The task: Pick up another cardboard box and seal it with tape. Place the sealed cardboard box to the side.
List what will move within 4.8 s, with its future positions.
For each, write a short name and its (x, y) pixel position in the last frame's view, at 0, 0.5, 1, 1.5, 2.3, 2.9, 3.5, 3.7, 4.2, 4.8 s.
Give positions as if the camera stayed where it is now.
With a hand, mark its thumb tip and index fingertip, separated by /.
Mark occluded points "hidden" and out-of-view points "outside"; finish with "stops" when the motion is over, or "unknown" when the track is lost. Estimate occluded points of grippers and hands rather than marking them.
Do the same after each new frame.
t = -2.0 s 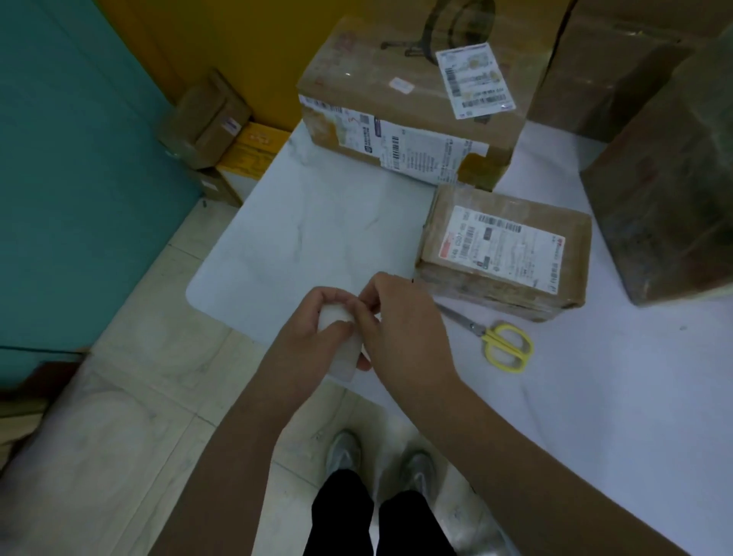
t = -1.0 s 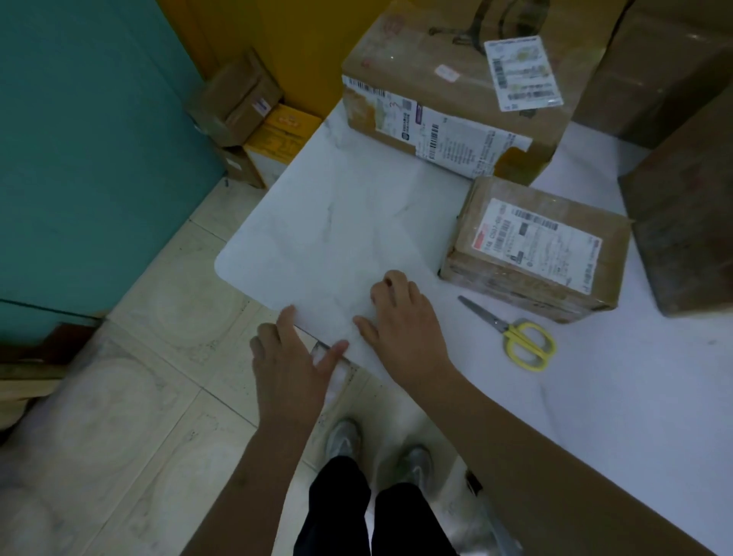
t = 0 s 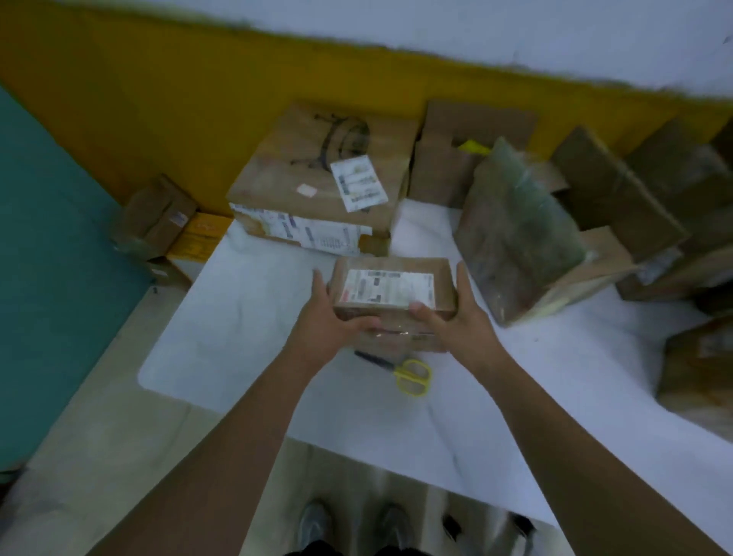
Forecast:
small sealed cardboard box with shipping label: (392, 300) (481, 266) (524, 266) (487, 277) (521, 292) (343, 317) (284, 258) (274, 252) stops
open cardboard box with red and green snack packets: (550, 235) (550, 235) (550, 235) (550, 235) (550, 235) (550, 235) (550, 235) (550, 235) (550, 235) (529, 239)
left hand: (379, 318)/(324, 269) (433, 215)/(344, 180) (494, 180)/(388, 208) (520, 274)/(443, 129) (550, 340)/(460, 213) (308, 290)/(310, 276) (244, 269)/(206, 270) (234, 263)/(225, 256) (368, 225)/(359, 210) (581, 237)/(512, 203)
right hand: (410, 302)/(455, 260) (639, 187)/(587, 206) outside/(696, 196) outside/(685, 166) (611, 222)/(594, 241) (378, 283)/(363, 312) (302, 259)/(329, 252) (292, 253)/(320, 236) (464, 221)/(476, 210) (631, 223)/(627, 226)

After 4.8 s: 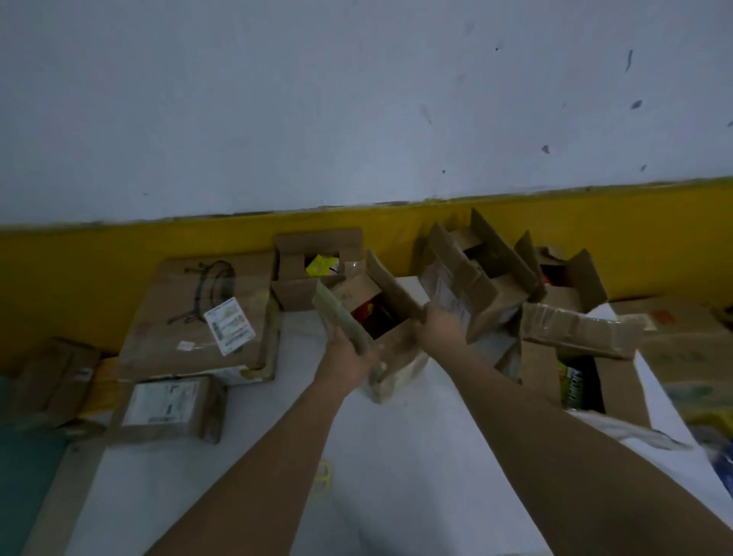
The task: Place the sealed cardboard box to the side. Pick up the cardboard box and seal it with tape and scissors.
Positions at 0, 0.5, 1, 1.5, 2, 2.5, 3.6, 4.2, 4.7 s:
roll of clear packing tape: outside outside outside outside outside outside outside (310, 531) (328, 532)
open cardboard box with red and green snack packets: (376, 327) (378, 387) (388, 409) stops
left hand: (382, 344)/(339, 322) (327, 404)/(334, 401) (355, 432)/(364, 443) outside outside (198, 511)/(201, 514) (303, 474)/(323, 468) (341, 478)/(328, 453) (363, 476)/(357, 473)
right hand: (417, 317)/(419, 316) (443, 399)/(439, 392) (418, 385)/(425, 365) outside/(204, 542) outside (204, 492)/(195, 498) (317, 508)/(312, 508) (353, 484)/(347, 501) (346, 471)/(376, 461)

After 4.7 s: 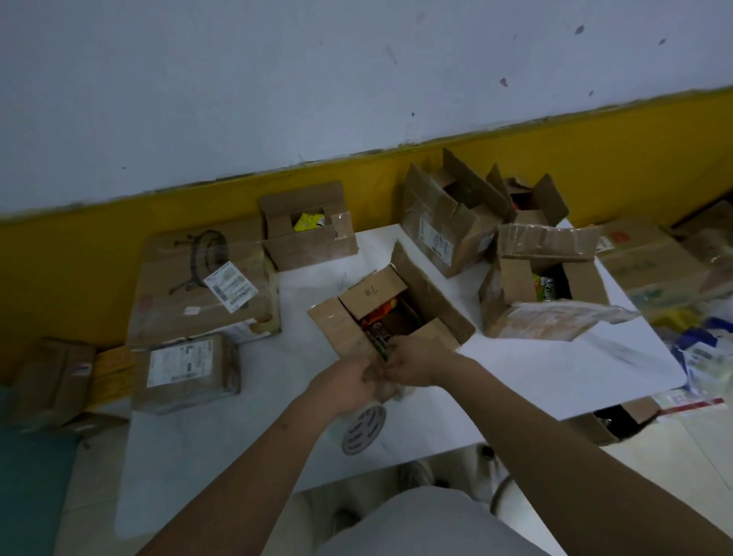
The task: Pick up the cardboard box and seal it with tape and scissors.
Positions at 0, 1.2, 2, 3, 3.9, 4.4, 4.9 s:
roll of clear packing tape: (359, 425) (376, 425) (386, 430) (374, 404) (378, 421) (370, 408) (364, 415)
left hand: (381, 377)/(375, 379) (370, 393)/(377, 400) (370, 384)/(382, 404) (366, 378)/(369, 388) (389, 383)/(386, 395) (388, 370)/(386, 380) (390, 375)/(371, 378)
right hand: (366, 373)/(390, 368) (398, 368)/(402, 388) (396, 364)/(396, 381) (399, 353)/(387, 367) (402, 358)/(391, 367) (400, 359)/(393, 364) (391, 366)/(391, 380)

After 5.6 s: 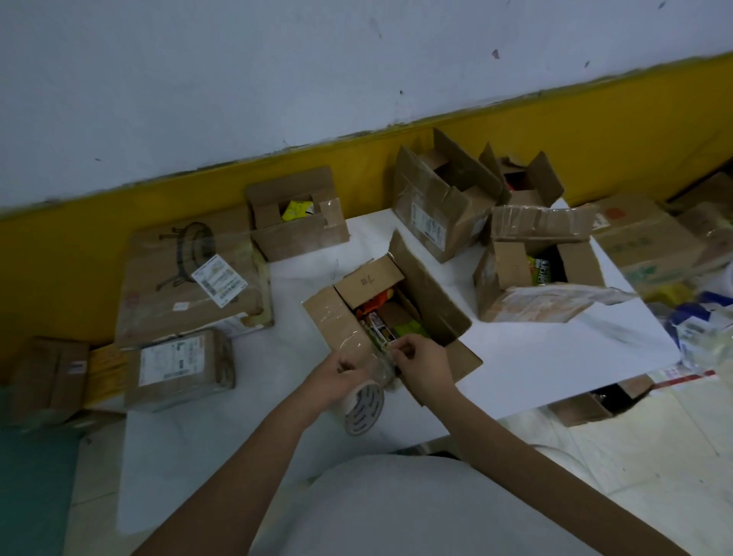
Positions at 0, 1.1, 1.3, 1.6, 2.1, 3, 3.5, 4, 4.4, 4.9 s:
roll of clear packing tape: (361, 406) (369, 421) (371, 423) (373, 420) (397, 418) (412, 424) (429, 412) (441, 403) (435, 421) (431, 417)
open cardboard box with red and green snack packets: (389, 321) (389, 321) (389, 321) (388, 323) (391, 324) (399, 333) (406, 330) (424, 321) stops
left hand: (368, 368)/(359, 369) (377, 384)/(375, 380) (375, 390)/(374, 379) (375, 381)/(360, 372) (370, 378)/(362, 389) (400, 387)/(411, 393) (412, 372)/(435, 389) (422, 357)/(441, 375) (439, 390)/(442, 402) (432, 375)/(413, 400)
right hand: (397, 351)/(393, 351) (393, 366)/(394, 357) (393, 356)/(397, 356) (385, 367)/(393, 374) (385, 367)/(392, 371) (416, 374)/(416, 381) (425, 390)/(440, 377) (451, 372)/(460, 372) (456, 373)/(445, 403) (428, 367)/(433, 386)

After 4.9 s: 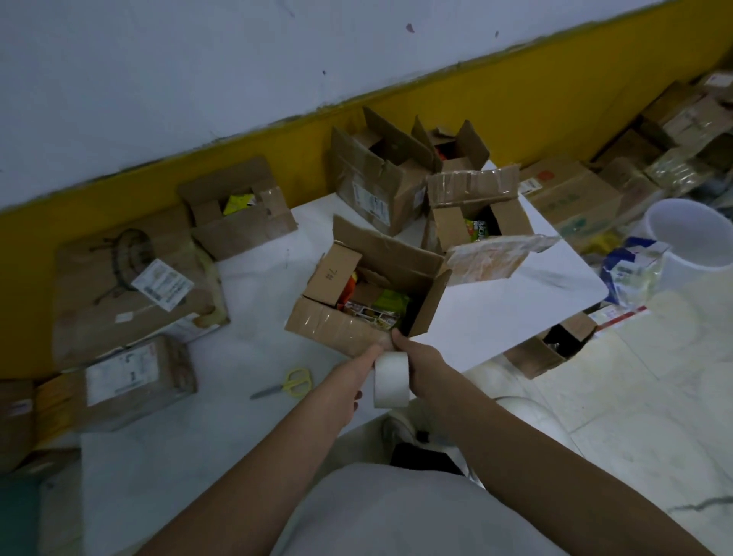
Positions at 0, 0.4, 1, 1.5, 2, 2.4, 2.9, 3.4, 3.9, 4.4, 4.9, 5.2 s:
roll of clear packing tape: (392, 379) (368, 386) (363, 387) (363, 380) (392, 371) (395, 358) (421, 328) (425, 342) (420, 331) (419, 340) (406, 335) (406, 335)
open cardboard box with red and green snack packets: (371, 295) (369, 292) (364, 288) (362, 295) (375, 289) (373, 279) (378, 266) (376, 277) stops
left hand: (386, 339)/(373, 367) (379, 360)/(379, 375) (365, 372)/(362, 389) (367, 369)/(356, 381) (395, 351)/(391, 364) (393, 329)/(375, 347) (420, 291)/(419, 303) (433, 292)/(416, 304) (418, 281)/(413, 257) (418, 303)/(415, 274) (298, 316)/(293, 304) (254, 399)/(251, 397)
right hand: (383, 333)/(390, 351) (382, 329)/(386, 341) (385, 324)/(381, 336) (379, 342)/(377, 344) (403, 342)/(403, 339) (399, 315)/(406, 328) (416, 300)/(422, 310) (416, 307)/(411, 329) (404, 302)/(402, 320) (395, 323)/(403, 330) (387, 310)/(400, 317) (311, 374)/(304, 374)

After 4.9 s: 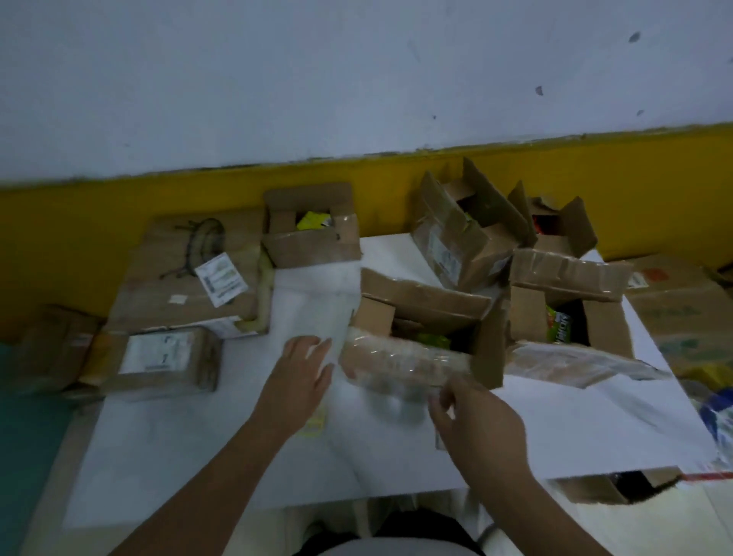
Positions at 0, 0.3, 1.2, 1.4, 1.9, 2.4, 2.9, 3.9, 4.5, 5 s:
roll of clear packing tape: (442, 433) (442, 433) (442, 433) (457, 429) (457, 438) (452, 437) (454, 444) (366, 480) (267, 506) (248, 532)
yellow-handled scissors: (312, 422) (293, 421) (383, 339) (425, 340) (412, 336) (538, 441) (488, 414) (408, 428) (372, 416) (372, 416)
left hand: (330, 362)/(330, 344) (259, 431)/(258, 423) (415, 422)/(407, 431) (458, 402)/(434, 392) (453, 407)/(461, 411) (467, 413)/(456, 399) (471, 412)/(468, 416) (370, 441)/(371, 443) (283, 455)/(292, 459) (252, 479)/(227, 466)
right hand: (427, 395)/(440, 409) (325, 422)/(318, 418) (381, 348)/(386, 357) (425, 346)/(427, 353) (415, 339)/(416, 339) (529, 444)/(535, 463) (481, 416)/(489, 430) (421, 442)/(423, 423) (308, 427)/(320, 418) (266, 457)/(274, 466)

